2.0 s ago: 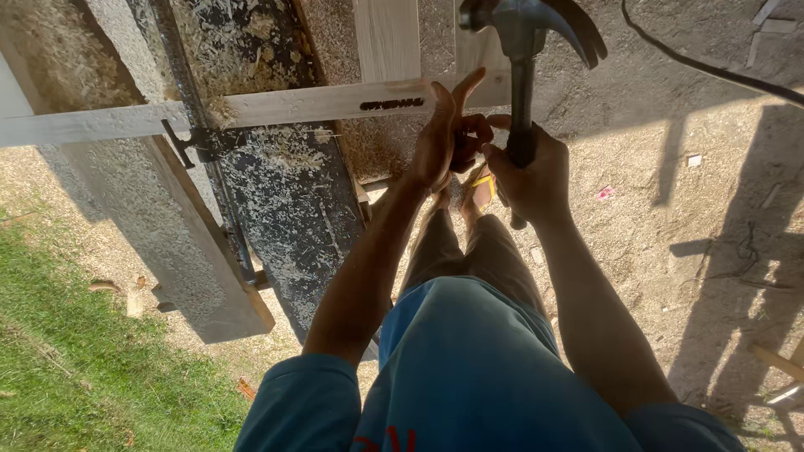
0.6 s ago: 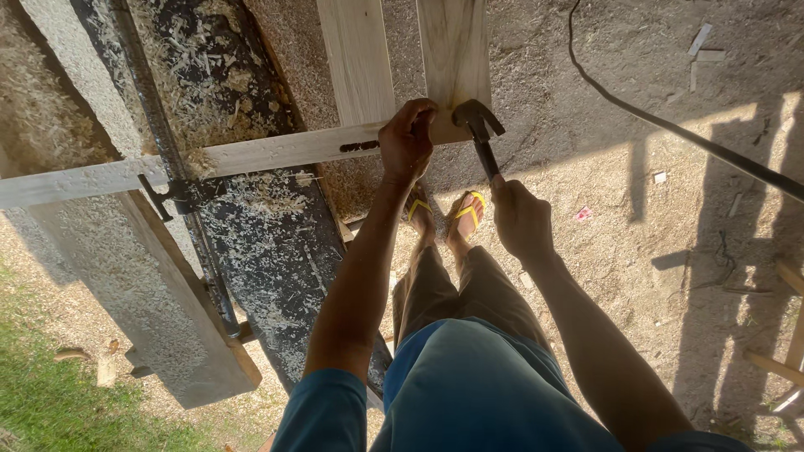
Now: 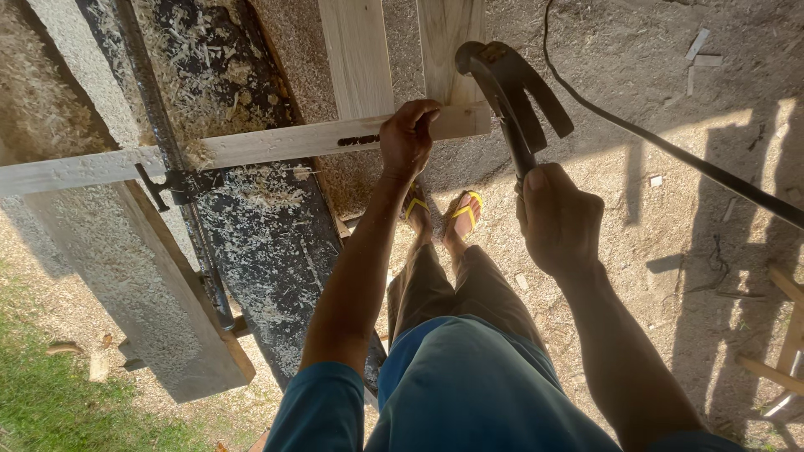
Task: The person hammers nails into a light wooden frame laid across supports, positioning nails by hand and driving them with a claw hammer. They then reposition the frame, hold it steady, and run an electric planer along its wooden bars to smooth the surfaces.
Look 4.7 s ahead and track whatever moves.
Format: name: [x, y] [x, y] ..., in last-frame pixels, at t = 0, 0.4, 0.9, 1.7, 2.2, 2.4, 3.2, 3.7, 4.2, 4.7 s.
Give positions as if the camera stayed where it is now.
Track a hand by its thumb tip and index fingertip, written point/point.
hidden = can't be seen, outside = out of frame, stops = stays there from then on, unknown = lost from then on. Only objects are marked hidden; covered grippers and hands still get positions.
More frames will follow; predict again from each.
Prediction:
claw hammer: [513, 119] [474, 129] [479, 129] [481, 140] [474, 133] [551, 161] [467, 140] [476, 143] [442, 156] [460, 137]
left hand: [432, 109]/[437, 106] [436, 104]/[439, 107] [437, 104]/[440, 108] [422, 96]/[436, 88] [427, 97]/[436, 90] [429, 115]/[438, 105] [427, 101]/[435, 92] [429, 96]/[435, 82] [445, 218]/[427, 150] [453, 213]/[456, 187]
right hand: [525, 181]/[530, 193] [495, 170]/[498, 186] [505, 170]/[507, 185] [498, 180]/[502, 193] [496, 172]/[501, 172] [519, 207]/[524, 186] [493, 178]/[500, 191] [487, 187]/[495, 199] [440, 213]/[441, 206] [449, 199]/[454, 201]

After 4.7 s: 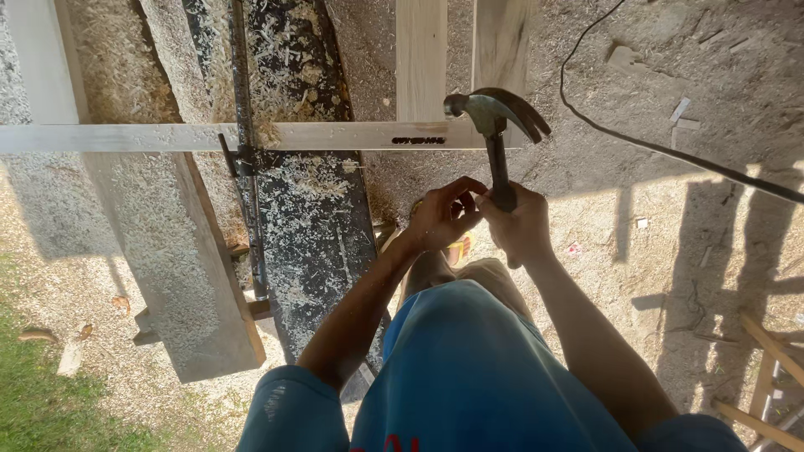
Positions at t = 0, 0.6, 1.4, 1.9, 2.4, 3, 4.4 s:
claw hammer: [495, 148] [491, 127] [401, 117] [493, 126] [497, 138] [521, 172] [488, 173]
left hand: [478, 216]/[482, 195] [453, 177]/[458, 172] [369, 153]/[368, 148] [431, 121]/[437, 119] [428, 119]/[437, 121] [431, 124]/[439, 126] [400, 97]/[409, 105]
right hand: [480, 200]/[483, 203] [468, 174]/[476, 187] [396, 139]/[407, 162] [493, 165]/[485, 184] [507, 192]/[496, 209] [497, 227]/[498, 222] [466, 206]/[481, 192]

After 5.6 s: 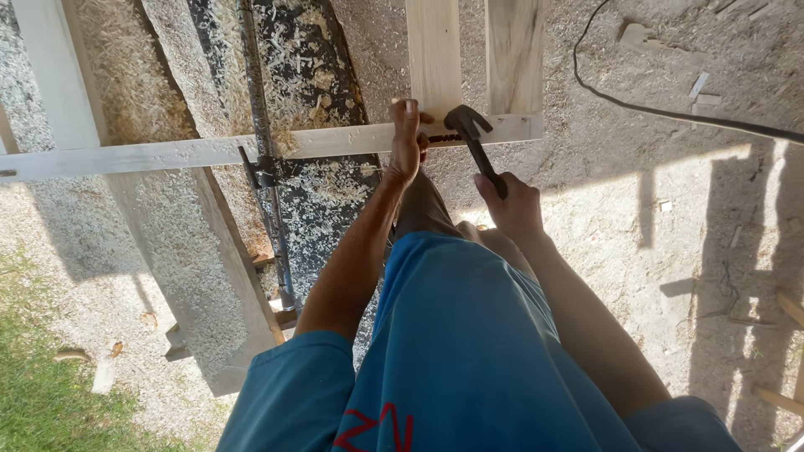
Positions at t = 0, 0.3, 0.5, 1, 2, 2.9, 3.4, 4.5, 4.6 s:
claw hammer: [475, 144] [466, 111] [469, 112] [478, 114] [466, 130] [505, 171] [479, 157] [441, 140] [465, 121]
left hand: [405, 100]/[416, 101] [438, 117]/[464, 120] [446, 133]/[462, 120] [456, 154]/[467, 165] [420, 118]/[421, 117] [425, 123]/[425, 124] [423, 123]/[425, 123] [399, 109]/[404, 95] [399, 109]/[405, 95]
right hand: [477, 182]/[489, 194] [455, 163]/[456, 149] [450, 173]/[447, 165] [460, 171]/[462, 173] [483, 159]/[482, 188] [468, 217]/[489, 196] [461, 198]/[473, 191] [462, 172]/[473, 189] [479, 174]/[477, 183]

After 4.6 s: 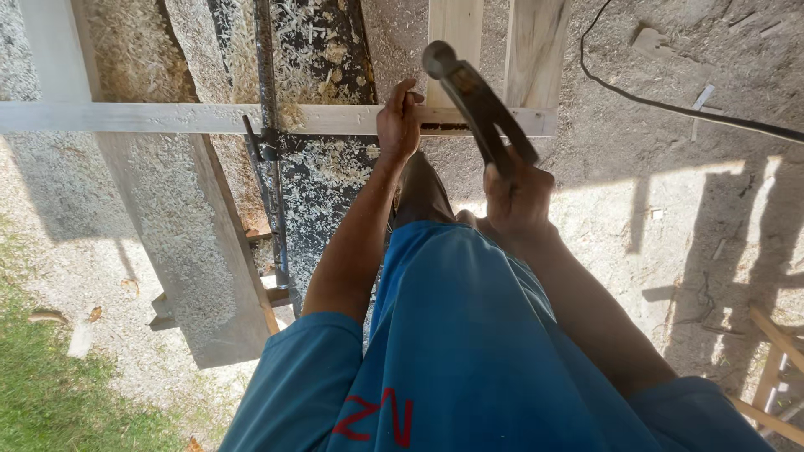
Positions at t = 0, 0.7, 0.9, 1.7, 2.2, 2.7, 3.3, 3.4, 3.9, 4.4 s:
claw hammer: [480, 110] [528, 164] [584, 218] [730, 201] outside outside outside outside outside outside
left hand: [409, 92]/[416, 78] [497, 160]/[493, 139] [574, 241]/[571, 218] [719, 226]/[708, 190] [773, 97]/[778, 74] outside outside outside outside outside
right hand: [489, 166]/[485, 175] [520, 212]/[525, 207] [555, 265]/[559, 255] [682, 246]/[675, 251] outside outside outside outside outside outside

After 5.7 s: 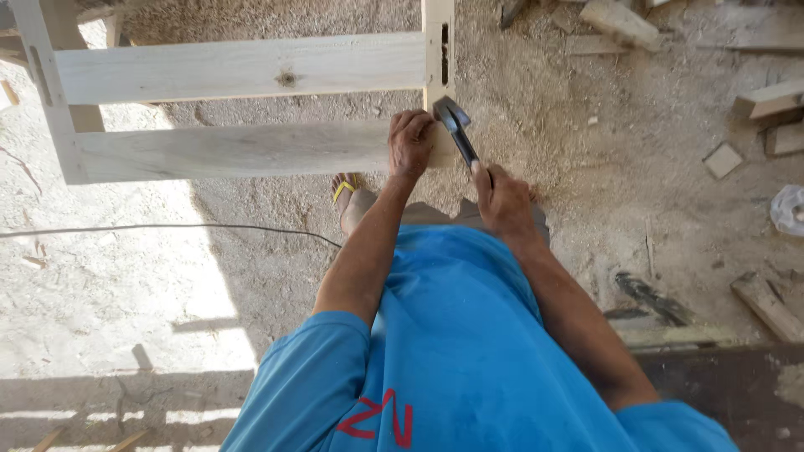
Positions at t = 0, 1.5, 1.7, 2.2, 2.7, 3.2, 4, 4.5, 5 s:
claw hammer: [460, 136] [450, 139] [505, 112] [484, 124] [513, 115] [472, 151] [623, 378] hidden hidden
left hand: [434, 117]/[435, 113] [421, 111]/[412, 128] [421, 110]/[411, 127] [420, 117]/[412, 124] [426, 109]/[416, 104] [423, 120]/[412, 112] [600, 337]/[614, 327] [666, 192]/[667, 178] outside
right hand: [474, 165]/[476, 184] [463, 165]/[469, 178] [505, 177]/[496, 182] [488, 173]/[496, 165] [503, 165]/[510, 158] [476, 179]/[482, 195] [607, 372]/[605, 388] [647, 216]/[656, 215] outside

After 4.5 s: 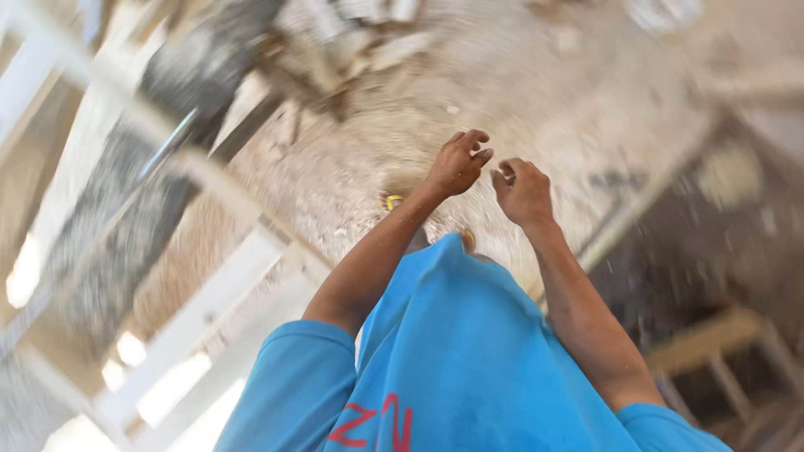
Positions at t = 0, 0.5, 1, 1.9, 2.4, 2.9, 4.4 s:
light wooden slatted frame: [188, 239] [188, 239] [93, 202] [120, 179] [161, 204] [184, 201] [130, 326]
long metal bar clamp: [119, 213] [119, 213] [102, 206] [140, 215] [164, 254] [160, 257] [122, 326]
left hand: [489, 150]/[484, 138] [257, 156]/[255, 156] [235, 160]/[229, 175] [287, 175]/[270, 185] [313, 219]/[302, 224] [312, 217]/[309, 221] [209, 259]/[224, 259]
right hand: [494, 174]/[501, 166] [296, 139]/[294, 128] [217, 142]/[205, 132] [233, 183]/[233, 168] [259, 225]/[256, 209] [249, 232]/[245, 222] [128, 337]/[124, 330]

